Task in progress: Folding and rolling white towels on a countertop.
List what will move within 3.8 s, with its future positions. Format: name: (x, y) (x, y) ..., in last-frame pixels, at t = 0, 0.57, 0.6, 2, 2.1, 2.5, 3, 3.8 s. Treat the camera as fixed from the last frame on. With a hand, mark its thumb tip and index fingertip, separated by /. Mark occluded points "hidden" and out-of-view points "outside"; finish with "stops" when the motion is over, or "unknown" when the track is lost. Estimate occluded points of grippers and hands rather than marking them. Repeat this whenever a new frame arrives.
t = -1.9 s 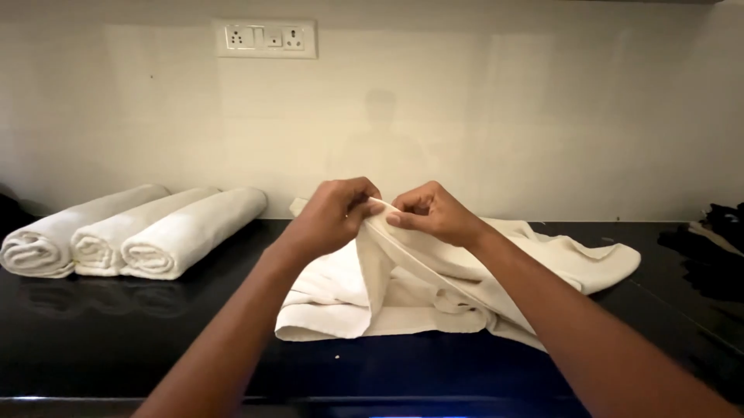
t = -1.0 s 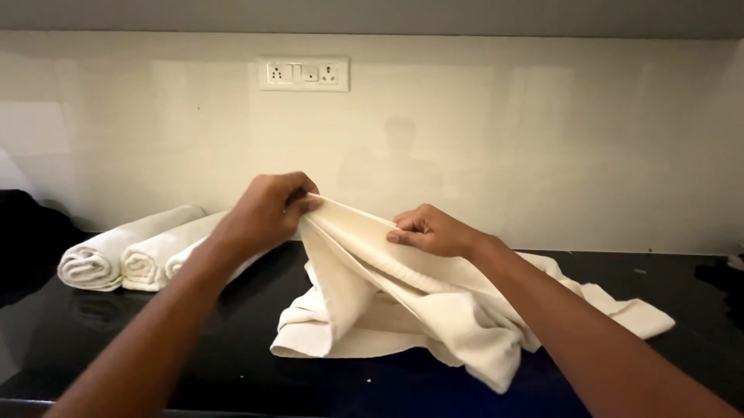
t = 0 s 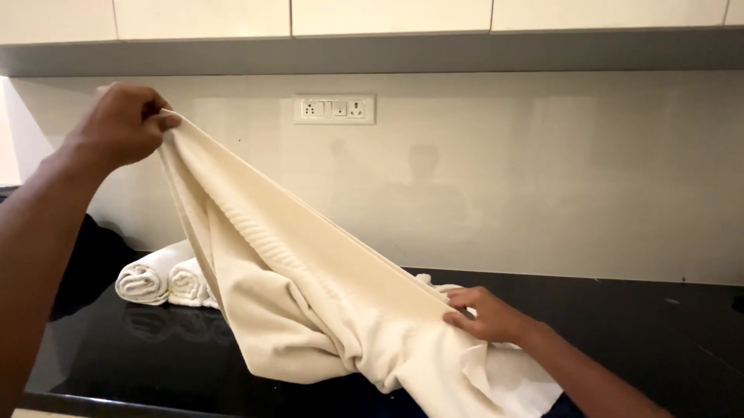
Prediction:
white towel with ribbed band: (343, 300) (339, 292) (339, 292) (615, 160) (634, 145) (658, 103) (711, 87) (703, 80)
left hand: (176, 119)/(171, 119) (178, 93)/(170, 92) (178, 93)/(169, 93) (323, 28)/(305, 37) (338, 22)/(319, 31) (361, 9)/outside outside/(407, 6) outside
right hand: (444, 320)/(453, 321) (496, 341)/(490, 338) (499, 342)/(491, 338) outside outside outside outside outside

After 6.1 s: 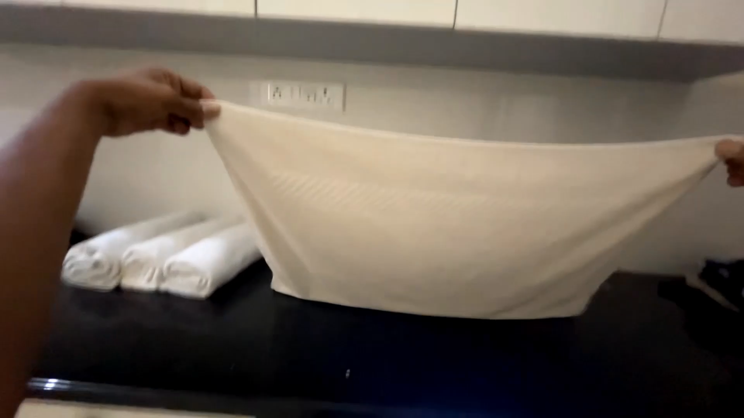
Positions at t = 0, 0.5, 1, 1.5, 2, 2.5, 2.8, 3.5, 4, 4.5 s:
white towel with ribbed band: (442, 221) (444, 319) (439, 320) (432, 317) stops
left hand: (219, 106)/(221, 114) (239, 238)/(243, 253) (276, 274)/(264, 280) (276, 276)/(266, 280) (280, 278)/(270, 279) (277, 274)/(267, 277) (280, 277)/(268, 279) (388, 289)/(386, 272) (299, 298)/(300, 283) (298, 295)/(298, 286)

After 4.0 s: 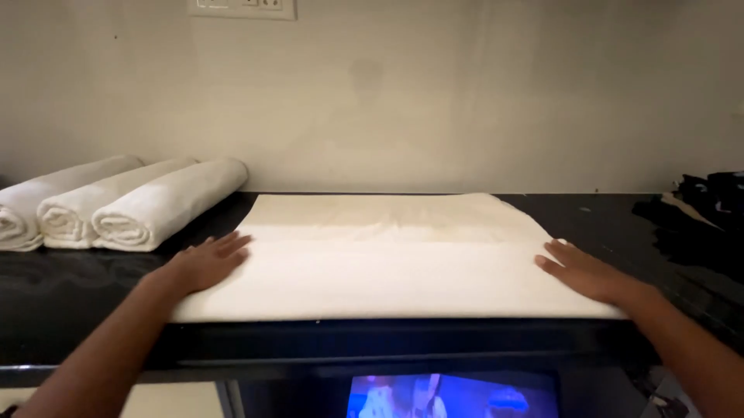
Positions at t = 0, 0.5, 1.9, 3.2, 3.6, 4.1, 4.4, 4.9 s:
left hand: (251, 254)/(253, 237) (251, 251)/(251, 242) (251, 244)/(247, 233) (223, 215)/(219, 209) (244, 212)/(227, 214) (243, 215)/(229, 215) (242, 222)/(228, 224) (245, 224)/(231, 227)
right hand: (536, 260)/(546, 242) (542, 256)/(547, 249) (556, 249)/(552, 239) (582, 223)/(582, 221) (549, 209)/(557, 209) (549, 223)/(558, 222) (545, 233)/(554, 232) (548, 233)/(555, 233)

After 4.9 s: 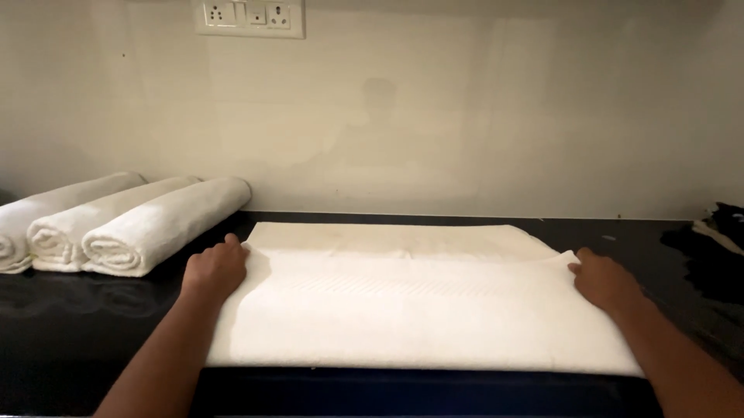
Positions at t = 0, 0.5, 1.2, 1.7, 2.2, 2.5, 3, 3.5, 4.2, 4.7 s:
white towel with ribbed band: (409, 297) (410, 301) (416, 304) (421, 281) (410, 295) (408, 294) (408, 293) (407, 296) (406, 300) (409, 303)
left hand: (246, 249)/(230, 252) (244, 253)/(228, 256) (244, 253)/(232, 253) (238, 201)/(227, 199) (248, 234)/(240, 236) (248, 240)/(239, 241) (248, 249)/(241, 243) (289, 242)/(284, 233) stops
right hand: (574, 267)/(582, 266) (580, 270)/(588, 269) (588, 268)/(596, 271) (596, 212)/(607, 216) (566, 254)/(577, 253) (570, 260)/(577, 255) (559, 256)/(583, 255) (522, 242)/(542, 240) (539, 238)/(570, 235) (542, 236)/(554, 235)

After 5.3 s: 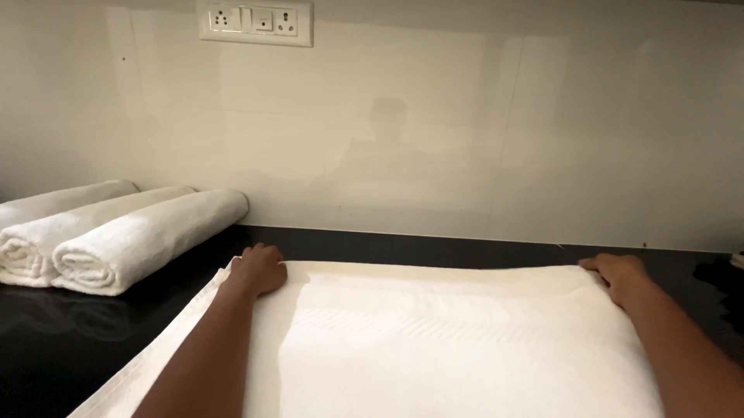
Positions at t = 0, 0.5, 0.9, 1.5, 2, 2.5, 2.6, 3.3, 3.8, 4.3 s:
left hand: (281, 266)/(281, 260) (277, 266)/(280, 262) (245, 269)/(246, 262) (237, 262)/(236, 257) (237, 251)/(235, 244) (313, 271)/(306, 260) (301, 266)/(297, 257) (276, 262)/(266, 264) (249, 273)/(240, 272) (238, 286)/(242, 274)
right hand: (581, 261)/(591, 269) (574, 263)/(602, 275) (572, 266)/(590, 271) (589, 264)/(593, 269) (626, 260)/(642, 262) (515, 289)/(530, 270) (521, 287)/(536, 268) (568, 294)/(570, 290) (592, 309)/(597, 299) (587, 313)/(595, 309)

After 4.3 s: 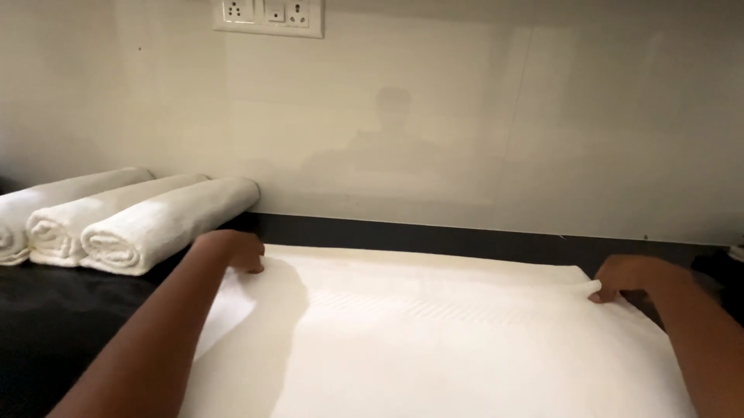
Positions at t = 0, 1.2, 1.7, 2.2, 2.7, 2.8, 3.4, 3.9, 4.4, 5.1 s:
white towel with ribbed band: (421, 337) (429, 326) (421, 316) (415, 315) (414, 308) (412, 311) (416, 305) stops
left hand: (256, 268)/(259, 257) (255, 232)/(246, 238) (256, 233)/(248, 226) (257, 235)/(253, 229) (260, 236)/(255, 228) (259, 237)/(255, 228) (299, 234)/(294, 225) (399, 262)/(398, 247) (284, 243)/(278, 229) (556, 372)/(568, 338)
right hand: (596, 300)/(605, 297) (607, 247)/(627, 248) (584, 256)/(592, 267) (579, 255)/(589, 261) (573, 261)/(584, 267) (572, 259)/(582, 265) (541, 253)/(563, 249) (436, 269)/(446, 249) (534, 265)/(550, 252) (528, 265)/(543, 251)

